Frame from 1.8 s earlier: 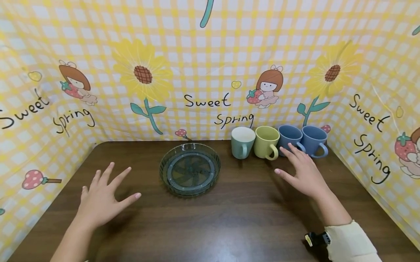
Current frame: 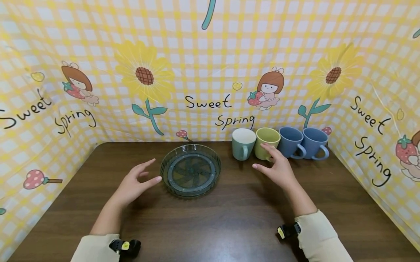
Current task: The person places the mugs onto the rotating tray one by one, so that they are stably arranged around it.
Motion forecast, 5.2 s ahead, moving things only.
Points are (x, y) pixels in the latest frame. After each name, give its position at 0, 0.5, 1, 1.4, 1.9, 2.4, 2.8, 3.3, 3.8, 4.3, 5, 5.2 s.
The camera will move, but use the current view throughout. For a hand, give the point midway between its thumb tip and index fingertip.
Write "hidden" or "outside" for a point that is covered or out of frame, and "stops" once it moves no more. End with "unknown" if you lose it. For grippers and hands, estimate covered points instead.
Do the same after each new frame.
right hand: (249, 154) (242, 154) (237, 153) (236, 152) (241, 150) (242, 152) (242, 152) (245, 151) stops

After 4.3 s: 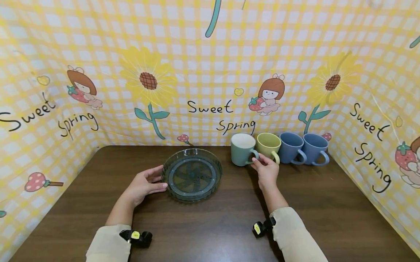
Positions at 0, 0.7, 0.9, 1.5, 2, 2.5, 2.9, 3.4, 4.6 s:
teal mug with white inside: (243, 149) (241, 148) (241, 147) (239, 146) (235, 144) (231, 143) (225, 140) (218, 139) (205, 144)
right hand: (247, 155) (245, 154) (245, 153) (244, 153) (241, 151) (237, 150) (233, 146) (227, 145) (214, 147)

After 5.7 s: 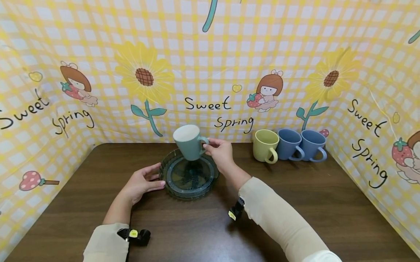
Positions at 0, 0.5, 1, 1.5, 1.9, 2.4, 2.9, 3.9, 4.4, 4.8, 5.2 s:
right hand: (198, 142) (195, 144) (197, 144) (199, 143) (200, 142) (202, 143) (205, 145) (216, 149) (223, 152) (229, 153) (239, 154)

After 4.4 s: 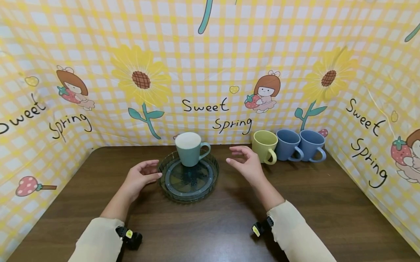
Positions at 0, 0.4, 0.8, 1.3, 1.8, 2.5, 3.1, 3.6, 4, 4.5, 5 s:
right hand: (221, 154) (228, 155) (237, 156) (249, 155) (259, 154) (265, 155) (264, 155) (267, 154) (268, 152) (268, 152) (265, 156)

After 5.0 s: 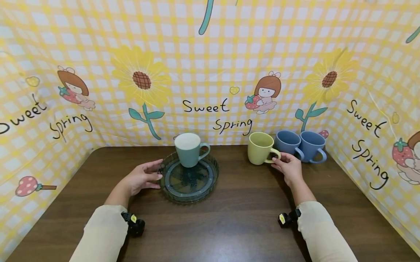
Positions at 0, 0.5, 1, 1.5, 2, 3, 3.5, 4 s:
yellow-green mug: (260, 148) (260, 149) (258, 149) (257, 149) (254, 149) (240, 149) (232, 151) (225, 151)
right hand: (265, 157) (266, 156) (265, 155) (264, 155) (262, 155) (250, 156) (243, 156) (235, 156)

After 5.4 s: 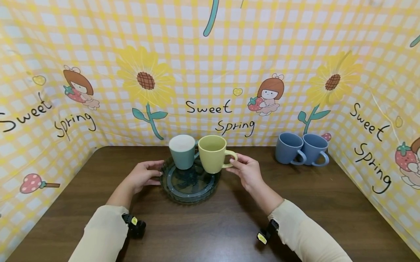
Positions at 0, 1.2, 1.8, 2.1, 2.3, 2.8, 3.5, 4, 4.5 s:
yellow-green mug: (213, 154) (207, 156) (203, 156) (202, 155) (202, 155) (202, 154) stops
right hand: (222, 157) (216, 160) (212, 160) (212, 159) (213, 157) (212, 157) (212, 156) (213, 156) (219, 157)

